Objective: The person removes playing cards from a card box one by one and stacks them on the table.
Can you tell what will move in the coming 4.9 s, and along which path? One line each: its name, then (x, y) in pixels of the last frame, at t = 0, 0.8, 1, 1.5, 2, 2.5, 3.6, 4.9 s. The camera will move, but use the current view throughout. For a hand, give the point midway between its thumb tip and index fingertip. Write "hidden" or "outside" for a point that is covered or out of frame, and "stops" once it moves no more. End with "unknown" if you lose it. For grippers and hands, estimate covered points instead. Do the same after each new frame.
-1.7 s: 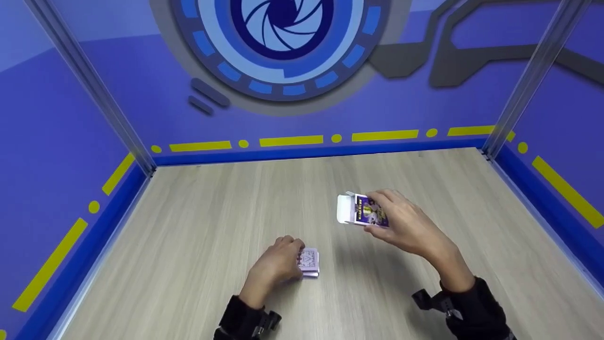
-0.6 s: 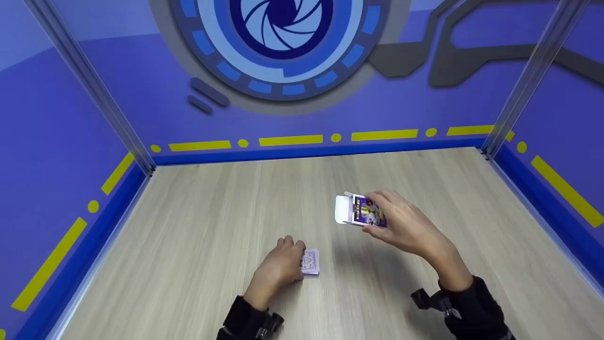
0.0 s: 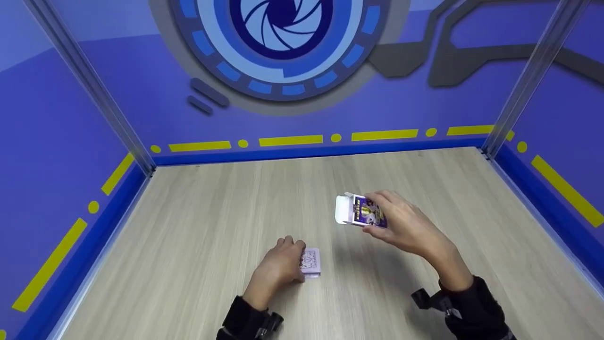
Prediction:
purple card box: (366, 211) (355, 223) (350, 228) (345, 233) (347, 230) (351, 225) (378, 203) (377, 205)
pink-backed playing card: hidden hidden hidden (326, 234) (326, 231) (320, 227) (288, 219) (303, 256)
left hand: (306, 268) (332, 231) (332, 232) (331, 233) (326, 226) (319, 225) (292, 223) (306, 261)
right hand: (368, 217) (356, 228) (352, 233) (346, 237) (348, 235) (350, 231) (378, 210) (377, 211)

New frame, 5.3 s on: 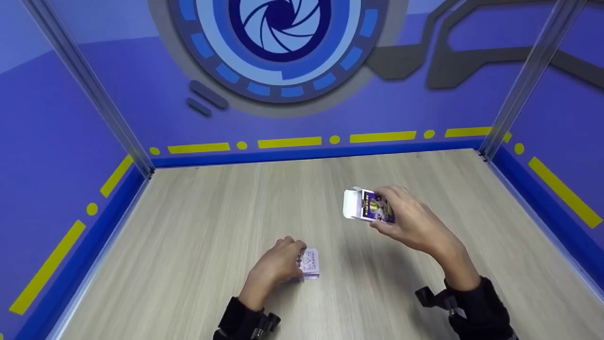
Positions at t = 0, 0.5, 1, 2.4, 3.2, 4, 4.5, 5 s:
purple card box: (376, 206) (375, 206) (374, 206) (344, 230) (344, 231) (350, 225) (353, 224) (371, 208)
pink-backed playing card: hidden hidden hidden hidden (321, 233) (317, 229) (316, 231) (299, 226)
left hand: (307, 266) (308, 270) (303, 270) (328, 233) (324, 233) (320, 232) (318, 233) (304, 231)
right hand: (375, 213) (375, 213) (375, 213) (344, 235) (343, 235) (348, 229) (352, 228) (372, 215)

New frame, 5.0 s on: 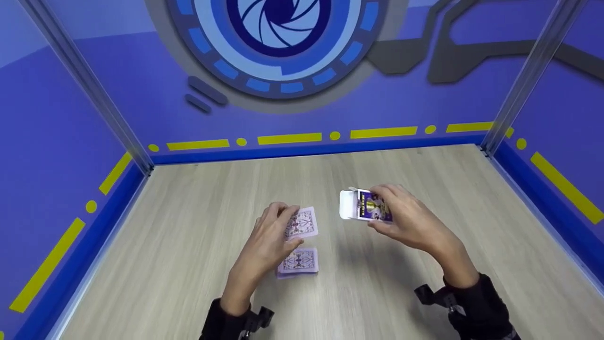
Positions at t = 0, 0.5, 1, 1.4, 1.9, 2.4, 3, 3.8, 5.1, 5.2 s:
purple card box: (372, 205) (373, 204) (372, 206) (371, 207) (371, 206) (371, 206) (369, 208) (353, 221) (343, 229) (344, 228)
pink-backed playing card: (299, 223) (297, 239) (301, 249) (301, 255) (302, 259) stops
left hand: (304, 228) (301, 242) (305, 255) (305, 260) (304, 267) (302, 266) (307, 262) (330, 227) stops
right hand: (372, 212) (374, 211) (372, 212) (371, 213) (371, 213) (371, 214) (370, 214) (354, 226) (343, 233) (344, 233)

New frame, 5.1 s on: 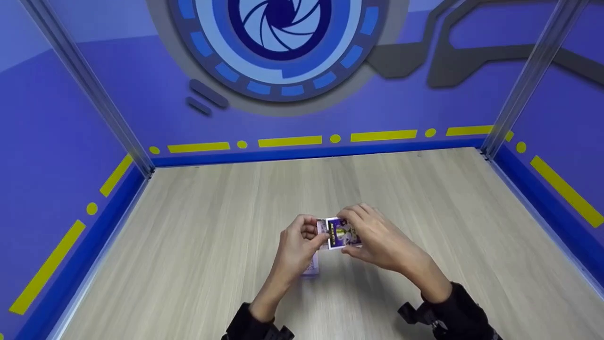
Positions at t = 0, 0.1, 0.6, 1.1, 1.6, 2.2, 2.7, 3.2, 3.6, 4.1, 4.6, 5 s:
purple card box: (343, 232) (344, 231) (351, 223) (361, 214) (366, 210) stops
pink-backed playing card: (323, 232) (323, 232) (318, 225) (307, 213) (298, 210) (287, 223) (296, 250) (301, 258) stops
left hand: (327, 233) (327, 231) (315, 221) (306, 216) (303, 217) (291, 229) (297, 257) (302, 265) (303, 268) (302, 271) (299, 272) (304, 256)
right hand: (343, 236) (344, 236) (351, 228) (362, 219) (367, 216) stops

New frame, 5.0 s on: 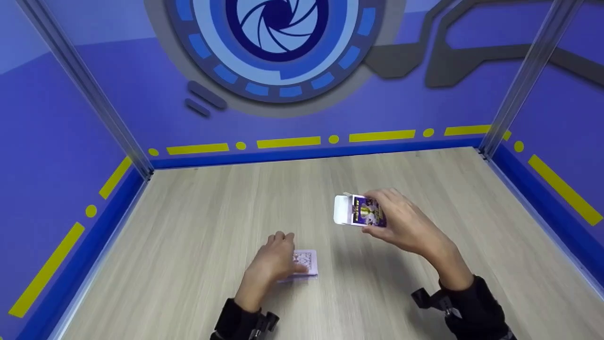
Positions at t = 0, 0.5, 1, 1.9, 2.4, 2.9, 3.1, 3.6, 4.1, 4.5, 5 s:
purple card box: (365, 211) (358, 218) (346, 230) (344, 235) (350, 227) (357, 220) (362, 215) (370, 208) (375, 206) stops
pink-backed playing card: hidden hidden hidden (324, 236) (322, 228) (311, 228) (308, 221) (300, 215) (293, 220) (293, 243) (297, 254)
left hand: (303, 257) (316, 228) (327, 233) (326, 233) (314, 219) (306, 225) (307, 223) (304, 222) (297, 225) (297, 247) (301, 260)
right hand: (366, 217) (358, 224) (346, 235) (344, 239) (350, 233) (356, 226) (361, 222) (370, 215) (376, 213) stops

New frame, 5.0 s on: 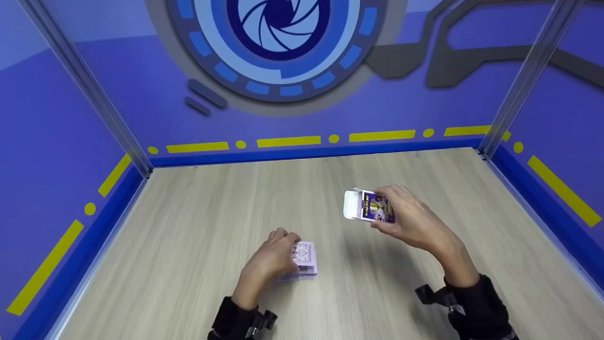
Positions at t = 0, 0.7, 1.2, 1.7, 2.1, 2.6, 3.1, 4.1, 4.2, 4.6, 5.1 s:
purple card box: (376, 206) (374, 207) (374, 208) (374, 208) (375, 207) (370, 210) (357, 220) (343, 234) (343, 234) (343, 235) (347, 229)
left hand: (301, 259) (302, 266) (301, 268) (302, 268) (302, 255) (312, 226) (330, 230) (329, 234) (328, 235) (328, 234) (324, 228)
right hand: (376, 213) (375, 214) (374, 214) (374, 214) (375, 214) (370, 216) (358, 225) (345, 239) stops

